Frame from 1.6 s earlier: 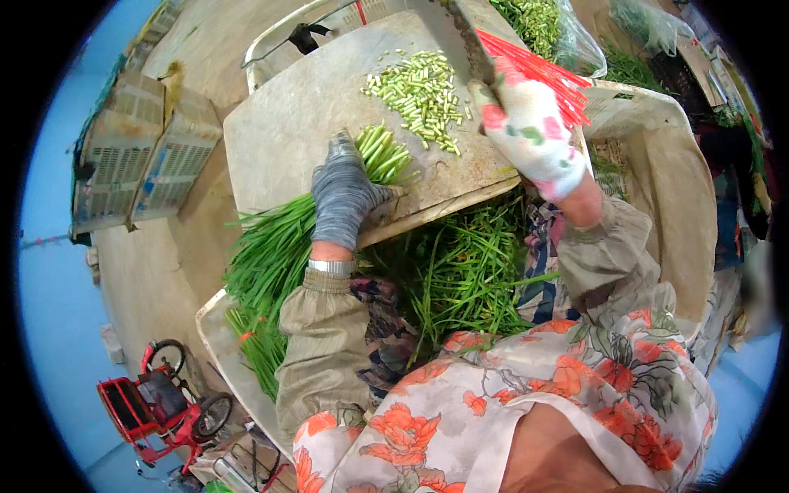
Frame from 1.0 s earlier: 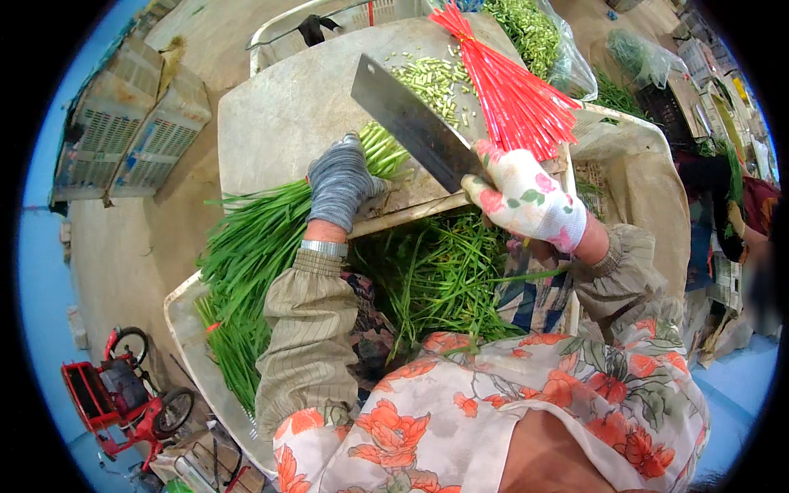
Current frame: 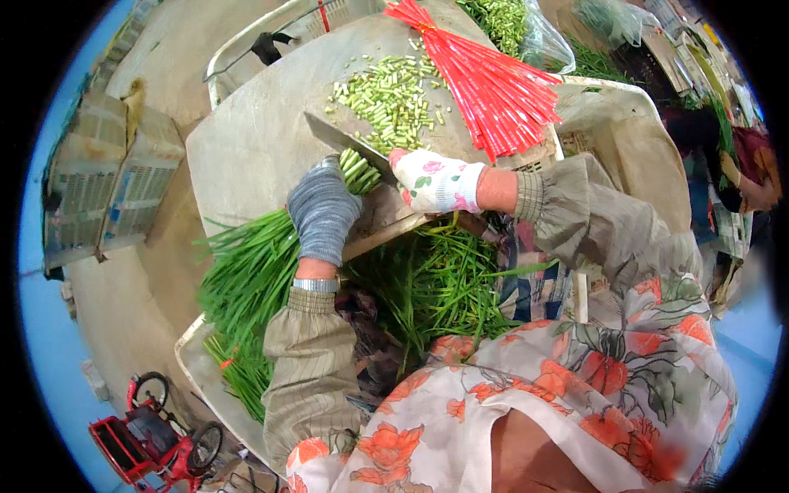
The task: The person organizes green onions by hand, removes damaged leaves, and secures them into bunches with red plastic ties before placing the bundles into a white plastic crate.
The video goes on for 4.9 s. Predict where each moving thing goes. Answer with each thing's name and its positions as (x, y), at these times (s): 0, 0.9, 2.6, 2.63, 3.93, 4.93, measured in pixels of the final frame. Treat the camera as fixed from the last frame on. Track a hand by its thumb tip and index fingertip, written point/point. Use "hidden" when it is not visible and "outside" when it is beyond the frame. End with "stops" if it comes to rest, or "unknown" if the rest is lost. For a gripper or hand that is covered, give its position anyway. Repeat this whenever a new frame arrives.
cleaver with wooden handle: (357, 149) (375, 104) (400, 106) stops
green onion bunch tied with red band: (281, 240) (265, 232) (274, 235) (274, 238) (337, 240) (321, 222)
left hand: (354, 199)/(330, 167) (354, 229)/(313, 156) (368, 248)/(313, 190) (367, 247)/(307, 189) (334, 275)/(350, 250) (343, 260)/(347, 235)
right hand: (405, 197)/(404, 180) (396, 116)/(399, 95) (389, 203)/(341, 140) (393, 205)/(345, 143) (389, 292)/(394, 254) (363, 261)/(360, 231)

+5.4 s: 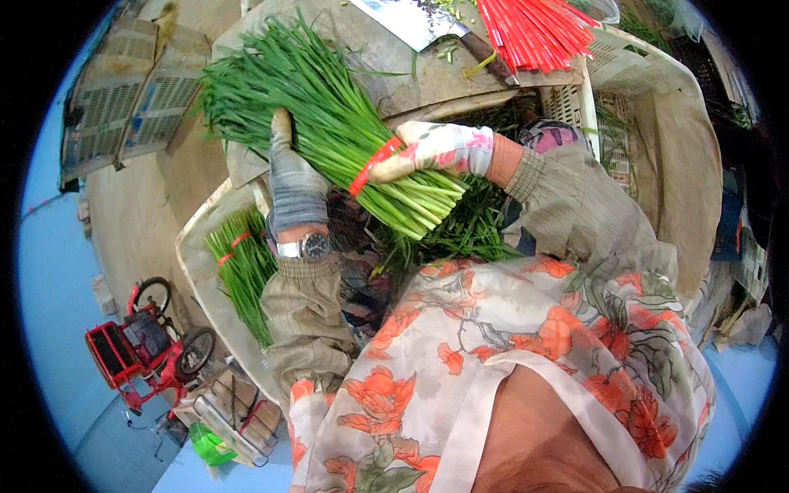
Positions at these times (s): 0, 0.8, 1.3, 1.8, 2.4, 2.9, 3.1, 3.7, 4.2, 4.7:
green onion bunch tied with red band: (327, 129) (341, 120) (332, 102) (328, 114) (326, 118) (356, 101) (332, 115) (270, 325) (279, 292) (273, 259)
left hand: (277, 109)/(301, 98) (343, 151)/(390, 132) (346, 123)/(387, 116) (331, 142)/(379, 126) (379, 176)/(385, 159) (471, 176)/(390, 119) (443, 214)/(399, 144) (300, 331)/(241, 267) (277, 282)/(250, 280) (277, 240)/(252, 254)
right hand: (372, 174)/(363, 171) (376, 133)/(381, 147) (428, 212)/(418, 204) (408, 154)/(428, 119) (396, 154)/(399, 125) (416, 136)/(402, 110) (399, 132)/(394, 125) (261, 314)/(276, 290) (320, 142)/(290, 126) (321, 144)/(288, 135)

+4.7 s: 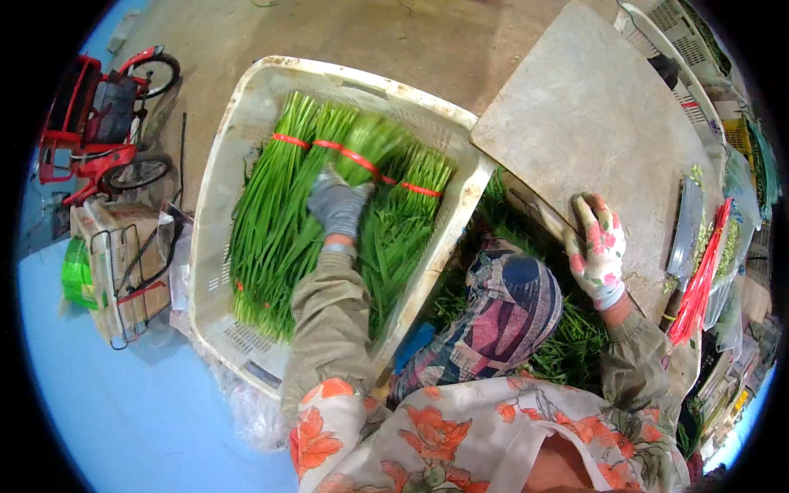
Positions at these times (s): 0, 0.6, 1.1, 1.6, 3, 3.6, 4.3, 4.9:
green onion bunch tied with red band: (339, 197) (327, 192) (324, 200) (333, 201) hidden (318, 205) hidden hidden
left hand: (365, 185)/(321, 166) (360, 175)/(318, 163) (353, 190)/(306, 177) (361, 198)/(315, 181) unknown
right hand: (575, 232)/(582, 199) (575, 238)/(582, 202) (452, 183)/(453, 129) (392, 144)/(394, 149) (543, 347)/(544, 327) (538, 370)/(539, 352) (647, 383)/(655, 366) (688, 319)/(694, 313)

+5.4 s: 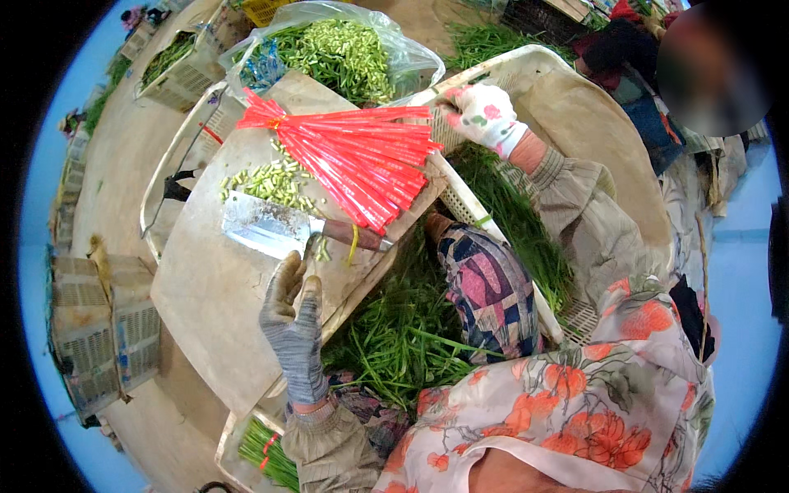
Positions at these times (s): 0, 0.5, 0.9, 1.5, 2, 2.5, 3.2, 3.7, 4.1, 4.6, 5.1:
single red plastic tie: (376, 112) (433, 158) (316, 317) (308, 330) (251, 286) (249, 320) (230, 344) stops
left hand: (309, 279)/(294, 259) (430, 235)/(461, 212) (374, 266)/(374, 237) (259, 348)/(277, 317) (218, 331)/(213, 328) (220, 322)/(201, 305) (253, 312)/(239, 286) (254, 314)/(238, 289) unknown
right hand: (447, 110)/(446, 103) (570, 197)/(569, 186) (461, 274)/(444, 246) (459, 224)/(443, 230) (319, 240)/(323, 233) (274, 286)/(275, 276) (531, 325)/(543, 325) (586, 235)/(585, 237) (543, 288)/(558, 270) (543, 287)/(548, 276) (543, 283)/(546, 277)

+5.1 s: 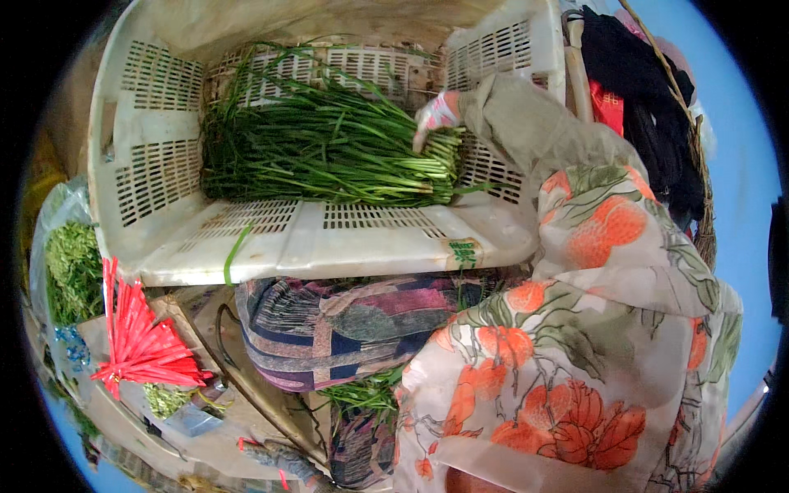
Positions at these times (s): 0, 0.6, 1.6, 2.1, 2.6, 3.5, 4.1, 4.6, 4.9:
single red plastic tie: (279, 472) (265, 457) stops
untied bunch of green onions: (345, 138) (355, 124) (352, 92) (343, 95) (341, 82) (324, 94) outside (370, 24) (378, 64)
left hand: (262, 441)/(239, 445) (421, 254)/(398, 196) (380, 133)/(396, 132) (377, 137)/(381, 135) (385, 108)/(395, 102) (393, 154)/(393, 145) (397, 164)/(383, 157) (384, 146)/(348, 133) (383, 133)/(351, 12)
right hand: (417, 140)/(416, 126) (408, 129)/(410, 119) (395, 99)/(391, 114) (404, 132)/(399, 120) (387, 90)/(380, 97) (398, 114)/(397, 95) (479, 52)/(451, 50) (439, 89)/(431, 88) (441, 96)/(439, 115)

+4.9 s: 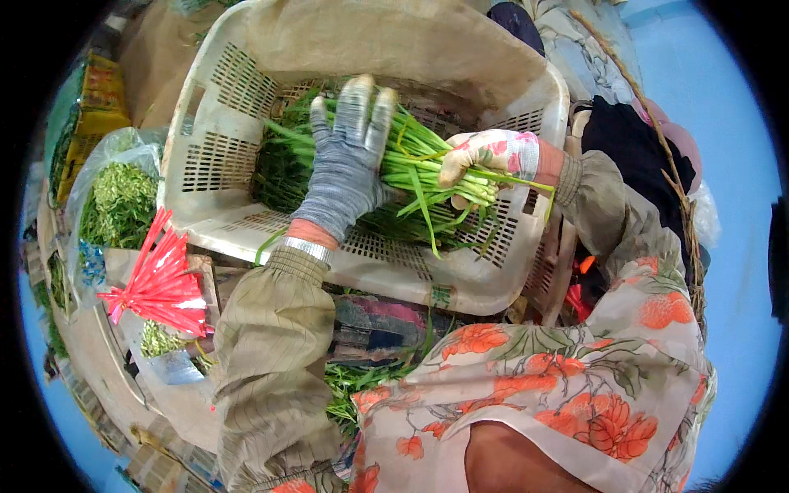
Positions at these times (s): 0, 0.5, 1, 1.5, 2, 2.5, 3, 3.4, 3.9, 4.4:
untied bunch of green onions: (388, 150) (317, 133) (219, 182) (167, 297) (230, 428) (293, 471) (298, 470) (309, 472) (305, 468) (323, 458)
left hand: (404, 188)/(397, 94) (320, 124)/(311, 92) (190, 185)/(157, 135) (261, 331)/(228, 290) (272, 449)/(235, 414) (335, 488)/(297, 470) (333, 482)/(289, 481) (335, 483)/(292, 480) (331, 492)/(298, 487) (340, 486)/(311, 483)
right hand: (445, 171)/(443, 184) (416, 93)/(388, 73) (246, 216)/(215, 177) (102, 299)/(92, 252) (109, 213)/(133, 179) (221, 424)/(187, 409) (264, 456)/(206, 433) (289, 415)/(261, 422) (316, 473)/(278, 460) (235, 419)/(226, 405)

